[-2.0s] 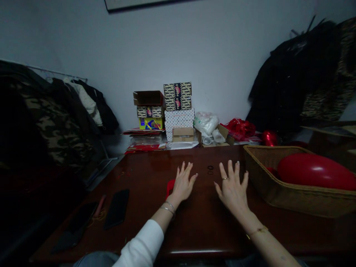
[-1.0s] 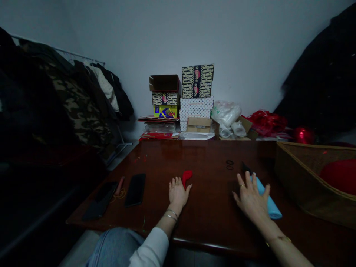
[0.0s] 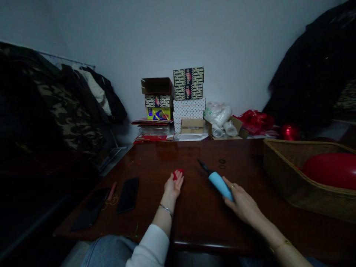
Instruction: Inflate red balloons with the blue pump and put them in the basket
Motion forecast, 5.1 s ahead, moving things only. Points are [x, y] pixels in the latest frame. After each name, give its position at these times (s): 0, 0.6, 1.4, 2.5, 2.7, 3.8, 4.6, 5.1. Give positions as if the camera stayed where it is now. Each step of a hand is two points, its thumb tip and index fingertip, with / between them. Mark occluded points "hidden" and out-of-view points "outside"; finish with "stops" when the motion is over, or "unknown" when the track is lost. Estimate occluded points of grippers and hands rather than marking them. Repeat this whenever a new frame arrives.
red balloon: [178, 174] [171, 174] [174, 174] [173, 173] [175, 170] [171, 173] [171, 159] [176, 164]
blue hand pump: [221, 186] [209, 199] [210, 197] [210, 206] [208, 204] [204, 201] [213, 196] [209, 195]
left hand: [173, 173]/[177, 171] [173, 172]/[175, 168] [177, 171]/[179, 168] [177, 170]/[182, 173] [176, 170]/[183, 170] [174, 168]/[178, 172] [177, 163]/[181, 166] [185, 167]/[188, 172]
right hand: [228, 196]/[225, 178] [220, 211]/[210, 188] [220, 210]/[210, 187] [212, 211]/[203, 193] [211, 210]/[203, 192] [212, 212]/[207, 193] [222, 207]/[215, 188] [218, 205]/[212, 188]

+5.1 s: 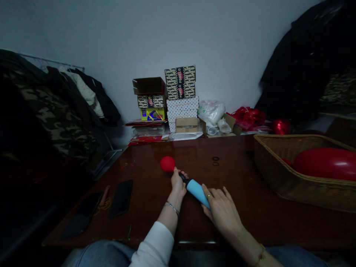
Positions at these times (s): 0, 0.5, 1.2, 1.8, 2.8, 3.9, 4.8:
blue hand pump: [199, 193] [203, 194] [203, 194] [202, 195] [200, 193] [206, 196] [203, 195]
left hand: [176, 167]/[179, 171] [169, 162]/[173, 166] [177, 167]/[181, 171] [171, 166]/[175, 169] [176, 167]/[180, 171] [173, 164]/[176, 168] [175, 165]/[179, 170]
right hand: [208, 203]/[202, 186] [214, 204]/[207, 186] [212, 204]/[207, 186] [209, 207]/[206, 186] [207, 202]/[204, 186] [213, 205]/[210, 188] [209, 205]/[208, 187]

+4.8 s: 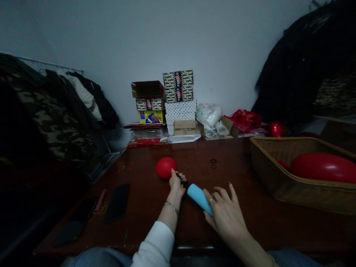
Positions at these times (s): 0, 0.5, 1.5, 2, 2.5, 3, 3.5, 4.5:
right hand: [206, 209]/[204, 191] [210, 211]/[208, 191] [205, 209]/[203, 189] [215, 211]/[210, 191] [210, 209]/[207, 190] [205, 207]/[203, 190] [210, 210]/[205, 190] [204, 208]/[203, 190]

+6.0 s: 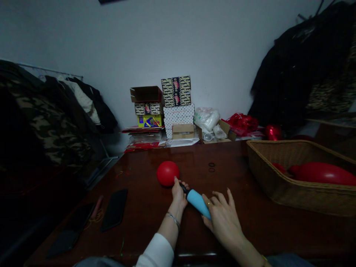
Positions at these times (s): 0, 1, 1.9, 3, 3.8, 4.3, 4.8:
red balloon: [168, 174] [157, 171] [162, 171] [166, 169] [154, 166] [168, 169] [163, 169]
left hand: [175, 176]/[180, 182] [165, 171]/[169, 174] [168, 171]/[172, 175] [174, 172]/[179, 177] [162, 166]/[165, 170] [175, 171]/[180, 177] [170, 170]/[174, 175]
right hand: [206, 213]/[203, 196] [213, 215]/[207, 194] [205, 214]/[203, 194] [204, 210]/[202, 192] [211, 213]/[206, 192] [205, 209]/[203, 191] [204, 212]/[202, 192]

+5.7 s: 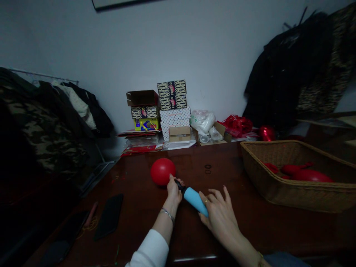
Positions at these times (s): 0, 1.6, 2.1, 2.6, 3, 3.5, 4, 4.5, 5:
red balloon: [163, 172] [167, 173] [160, 174] [148, 169] [157, 172] [160, 175] [152, 171] [164, 173] [162, 175]
blue hand pump: [196, 202] [196, 202] [194, 204] [202, 205] [197, 204] [192, 204] [202, 207] [198, 203] [194, 203]
left hand: [171, 174]/[175, 178] [173, 174]/[177, 180] [168, 174]/[172, 179] [156, 169]/[160, 173] [166, 173]/[170, 178] [169, 175]/[173, 180] [159, 170]/[163, 174] [173, 175]/[176, 179] [171, 176]/[173, 179]
right hand: [202, 211]/[200, 193] [202, 211]/[199, 193] [201, 214]/[197, 195] [210, 217]/[204, 195] [203, 212]/[199, 194] [198, 214]/[196, 195] [209, 220]/[204, 197] [204, 212]/[201, 193] [200, 214]/[197, 194]

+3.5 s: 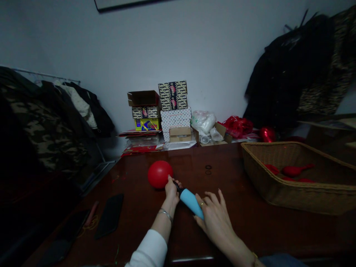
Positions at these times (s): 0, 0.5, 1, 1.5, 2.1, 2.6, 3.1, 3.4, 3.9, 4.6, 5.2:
red balloon: [160, 175] [153, 171] [165, 173] [162, 175] [152, 173] [165, 174] [156, 175] [151, 170] [164, 174] [152, 174] [157, 175]
blue hand pump: [192, 204] [203, 207] [198, 203] [194, 203] [204, 206] [195, 203] [195, 207] [203, 209] [198, 205] stops
left hand: [170, 175]/[173, 180] [160, 170]/[164, 174] [174, 175]/[177, 179] [172, 176]/[174, 179] [161, 173]/[163, 175] [174, 177]/[177, 181] [167, 176]/[169, 180] [160, 170]/[161, 173] [174, 177]/[177, 181] [162, 173]/[164, 177] [168, 176]/[170, 180]
right hand: [198, 215]/[197, 195] [210, 221]/[204, 197] [205, 212]/[201, 193] [201, 214]/[198, 194] [211, 218]/[204, 196] [201, 212]/[198, 195] [201, 218]/[198, 197] [211, 222]/[204, 198] [204, 213]/[201, 195] [206, 222]/[202, 199] [205, 216]/[201, 197]

